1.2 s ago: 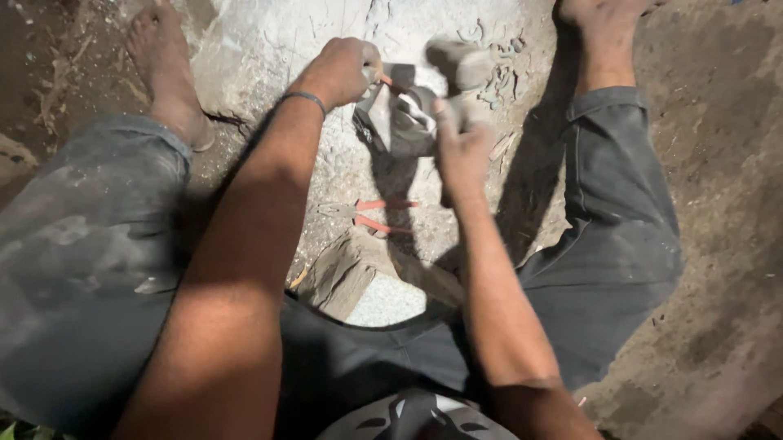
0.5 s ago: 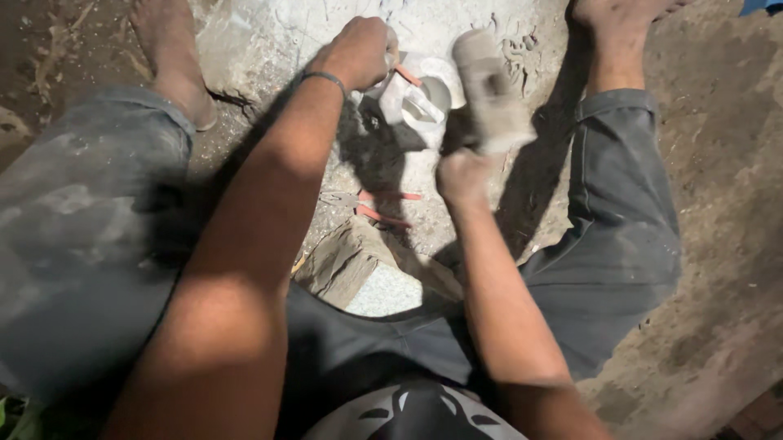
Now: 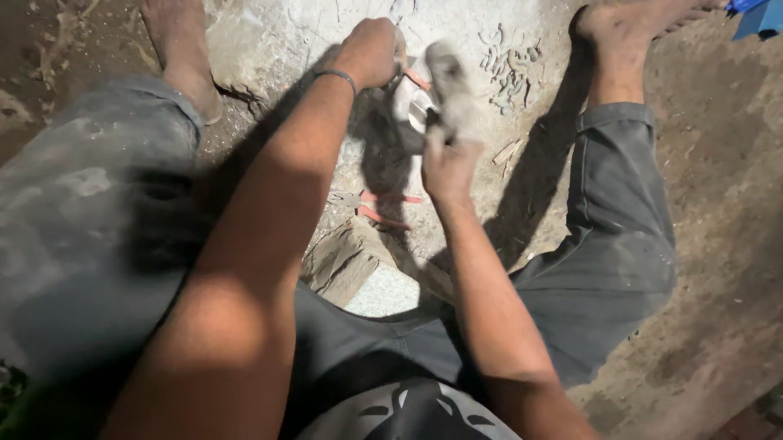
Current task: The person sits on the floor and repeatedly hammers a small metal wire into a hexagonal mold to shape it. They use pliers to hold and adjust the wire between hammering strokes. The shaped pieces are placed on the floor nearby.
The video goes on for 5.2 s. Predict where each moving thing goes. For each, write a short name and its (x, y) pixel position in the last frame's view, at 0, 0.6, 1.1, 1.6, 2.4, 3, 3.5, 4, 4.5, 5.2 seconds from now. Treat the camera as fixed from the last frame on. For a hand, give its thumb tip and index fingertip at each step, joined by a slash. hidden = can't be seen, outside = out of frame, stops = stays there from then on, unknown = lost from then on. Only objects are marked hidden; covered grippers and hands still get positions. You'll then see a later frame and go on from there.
metal-handled hammer: (451, 95) (446, 96) (539, 54) (514, 57) (415, 136) (372, 209) stops
small copper wire piece: (416, 79) (408, 63) (421, 63) (401, 46) (425, 57) (492, 95) hidden hidden hidden (513, 112)
left hand: (394, 62)/(398, 58) (392, 58)/(403, 52) (394, 60)/(405, 56) (394, 57)/(399, 57) (425, 54)/(404, 44) (411, 109)/(422, 88) (450, 1)/outside outside (451, 3)/outside (457, 7)/outside
right hand: (435, 113)/(441, 112) (425, 112)/(437, 115) (490, 103)/(491, 99) (464, 103)/(467, 116) (413, 155)/(434, 159) (490, 115)/(501, 104) (444, 126)/(451, 127) (447, 126)/(453, 128) (447, 124)/(453, 122) (502, 119)/(508, 114)

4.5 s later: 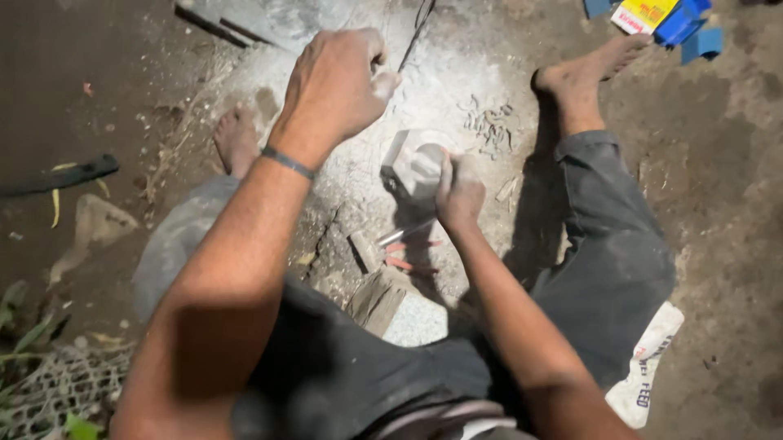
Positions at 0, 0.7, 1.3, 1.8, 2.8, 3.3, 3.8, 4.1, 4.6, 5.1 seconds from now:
small copper wire piece: hidden (468, 145) hidden hidden (467, 135) (449, 128) (443, 131) (439, 133) (440, 147) (441, 158)
left hand: (387, 85)/(370, 75) (393, 86)/(378, 74) (389, 92)/(373, 82) (394, 91)/(381, 75) (455, 129)/(461, 117) (450, 123)/(445, 106) (424, 116)/(413, 101) (436, 129)/(435, 123) (431, 134)/(485, 90) (416, 108)/(407, 83)
right hand: (433, 173)/(439, 171) (462, 152)/(465, 147) (433, 165)/(438, 167) (436, 168)/(435, 158) (465, 147)/(475, 139) (465, 142)/(472, 139) (451, 162)/(459, 162) (440, 147)/(452, 138) (454, 139)/(456, 134) (439, 168)/(445, 177)

